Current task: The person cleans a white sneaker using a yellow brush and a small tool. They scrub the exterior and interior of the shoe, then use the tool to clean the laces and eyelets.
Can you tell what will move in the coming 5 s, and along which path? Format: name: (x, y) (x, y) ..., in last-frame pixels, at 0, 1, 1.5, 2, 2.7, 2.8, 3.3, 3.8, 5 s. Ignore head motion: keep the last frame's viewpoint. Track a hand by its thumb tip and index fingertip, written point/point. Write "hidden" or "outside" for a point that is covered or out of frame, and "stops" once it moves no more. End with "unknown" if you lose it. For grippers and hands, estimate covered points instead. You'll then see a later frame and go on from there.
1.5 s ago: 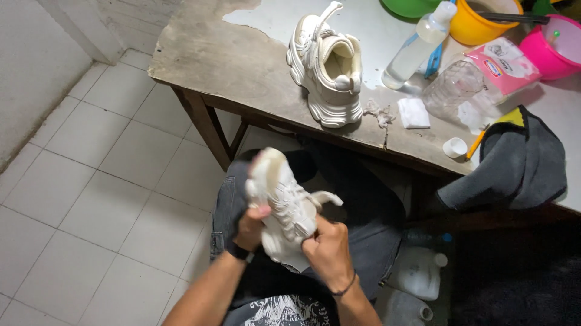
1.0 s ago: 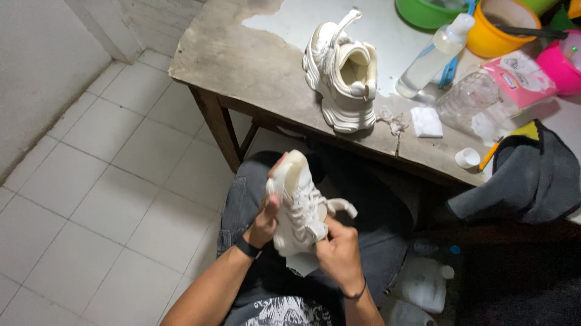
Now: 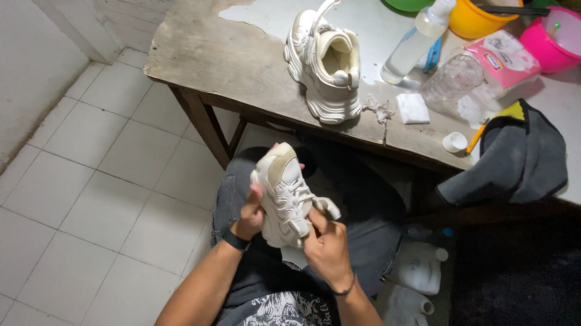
white sneaker with beige toe: (282, 196) (286, 191) (287, 193) (266, 186) (231, 173) (230, 175) (259, 178) (250, 172) (285, 186)
yellow brush: hidden hidden hidden (304, 219) (328, 219) (340, 223) (366, 192) (349, 210) hidden
left hand: (258, 188)/(280, 148) (255, 175)/(289, 156) (252, 184)/(292, 158) (233, 185)/(288, 164) (194, 186)/(237, 132) (193, 188)/(235, 131) (264, 165)/(254, 144) (247, 143)/(263, 144) (271, 166)/(291, 160)
right hand: (304, 222)/(297, 209) (316, 218)/(312, 205) (303, 228)/(304, 220) (306, 234)/(302, 220) (341, 234)/(337, 226) (349, 230)/(346, 229) (358, 203)/(357, 204) (347, 216)/(346, 219) (307, 223)/(312, 226)

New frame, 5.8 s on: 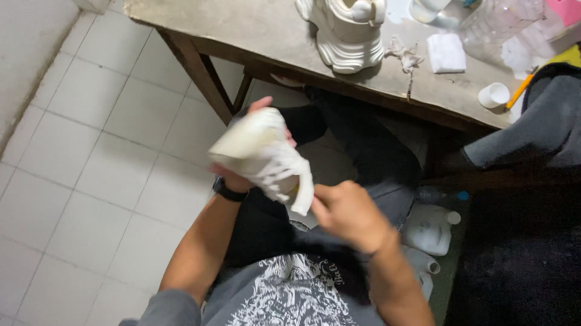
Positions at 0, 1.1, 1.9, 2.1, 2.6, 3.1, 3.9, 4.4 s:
white sneaker with beige toe: (261, 158) (256, 141) (259, 140) (283, 158) (234, 134) (204, 125) (238, 127) (246, 128)
yellow brush: hidden (316, 182) (320, 183) (322, 183) (324, 183) (346, 202) (336, 169) (343, 174)
left hand: (199, 171)/(256, 98) (201, 148)/(263, 88) (192, 165)/(261, 87) (228, 184)/(267, 98) (157, 158)/(230, 84) (145, 158)/(216, 81) (180, 157)/(227, 86) (186, 133)/(229, 84)
right hand: (313, 200)/(316, 205) (326, 190)/(324, 178) (324, 186)/(326, 182) (311, 197)/(316, 197) (328, 191)/(330, 186) (347, 209)/(354, 216) (344, 174)/(349, 183) (339, 175)/(345, 179)

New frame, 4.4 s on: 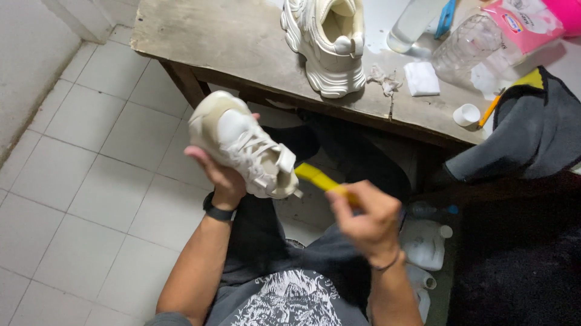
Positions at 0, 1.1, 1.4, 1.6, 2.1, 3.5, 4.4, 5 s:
white sneaker with beige toe: (242, 147) (280, 166) (284, 196) (274, 191) (271, 188) (279, 175) (298, 193) (285, 171)
yellow brush: (334, 187) (409, 113) (416, 108) stops
left hand: (186, 153)/(226, 107) (256, 115)/(307, 132) (302, 155)/(298, 167) (285, 136)/(284, 131) (279, 207)/(266, 195) (285, 160)/(278, 170) (286, 185)/(278, 180) (277, 189)/(272, 179)
right hand: (330, 189)/(336, 193) (420, 118)/(423, 119) (314, 192)/(308, 152) (301, 183)/(290, 168) (302, 181)/(298, 173) (292, 160)/(293, 160) (339, 155)/(339, 154) (324, 164)/(310, 170)

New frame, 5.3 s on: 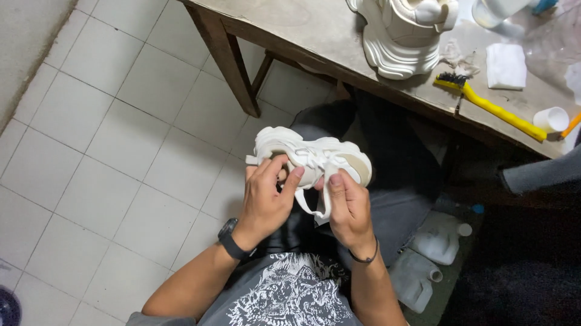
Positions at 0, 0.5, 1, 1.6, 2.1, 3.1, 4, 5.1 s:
white sneaker with beige toe: (310, 163) (301, 172) (304, 171) (298, 170) (295, 166) (323, 187) (331, 184) (324, 174)
small orange-handled tool: (571, 126) (571, 126) (571, 126) (571, 126) (571, 126) outside outside (348, 186)
left hand: (299, 168)/(293, 168) (292, 184)/(303, 171) (294, 188)/(306, 186) (302, 193)/(303, 187) (300, 186)/(302, 180) (330, 188)/(325, 165) (328, 186)/(327, 155) (331, 180)/(333, 152)
right hand: (335, 174)/(317, 186) (323, 181)/(325, 176) (312, 192)/(321, 181) (313, 181)/(310, 179) (352, 137)/(348, 134) (577, 123)/(577, 122) outside (341, 177)/(340, 172)

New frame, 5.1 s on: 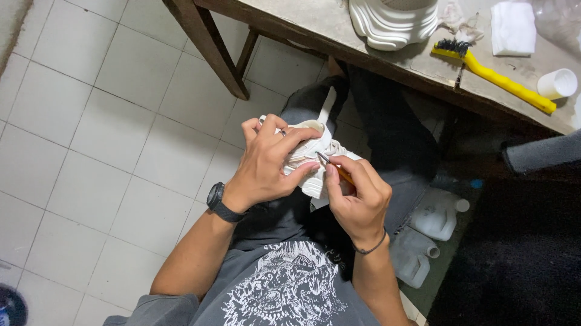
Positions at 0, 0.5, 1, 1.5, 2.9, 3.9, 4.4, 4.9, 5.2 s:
white sneaker with beige toe: (311, 161) (311, 159) (311, 158) (313, 158) (315, 160) (313, 161) (313, 161) (317, 163) (342, 176)
small orange-handled tool: (340, 170) (334, 168) (340, 170) (336, 171) (338, 173) (345, 178) (350, 179) (361, 185) (383, 202)
left hand: (319, 167)/(320, 136) (316, 166)/(317, 136) (316, 167)/(316, 138) (315, 167)/(316, 139) (317, 168)/(319, 139) (316, 169)/(318, 141) (316, 169)/(318, 141) (317, 182)/(297, 156) (347, 203)/(326, 173)
right hand: (330, 164)/(329, 158) (324, 161)/(323, 158) (328, 163)/(325, 159) (325, 163)/(322, 160) (327, 163)/(325, 160) (332, 166)/(329, 163) (334, 165)/(332, 164) (337, 172)/(350, 190) (356, 192)/(368, 209)

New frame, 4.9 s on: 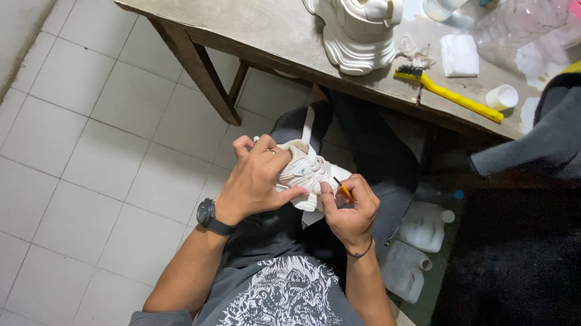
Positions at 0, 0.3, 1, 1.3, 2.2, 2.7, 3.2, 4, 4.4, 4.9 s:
white sneaker with beige toe: (305, 174) (329, 185) (323, 180) (310, 170) (310, 170) (311, 170) (310, 170) (311, 172) (282, 172) (281, 166)
small orange-handled tool: (346, 191) (365, 205) (353, 186) (335, 176) (333, 179) (336, 184) (339, 187) (351, 189) (387, 185) (391, 180)
left hand: (307, 191)/(287, 168) (335, 210)/(314, 183) (324, 198)/(309, 176) (315, 187)/(297, 170) (316, 187)/(297, 173) (315, 191)/(299, 179) (313, 191)/(298, 177) (315, 188)/(294, 174) (285, 185)/(258, 177) (280, 180)/(249, 172)
right hand: (324, 181)/(337, 197) (342, 199)/(354, 214) (350, 182)/(345, 180) (329, 172)/(327, 166) (328, 174)/(324, 172) (320, 172)/(324, 177) (319, 173)/(325, 178) (332, 174)/(335, 177) (375, 165)/(375, 166) (369, 172)/(382, 165)

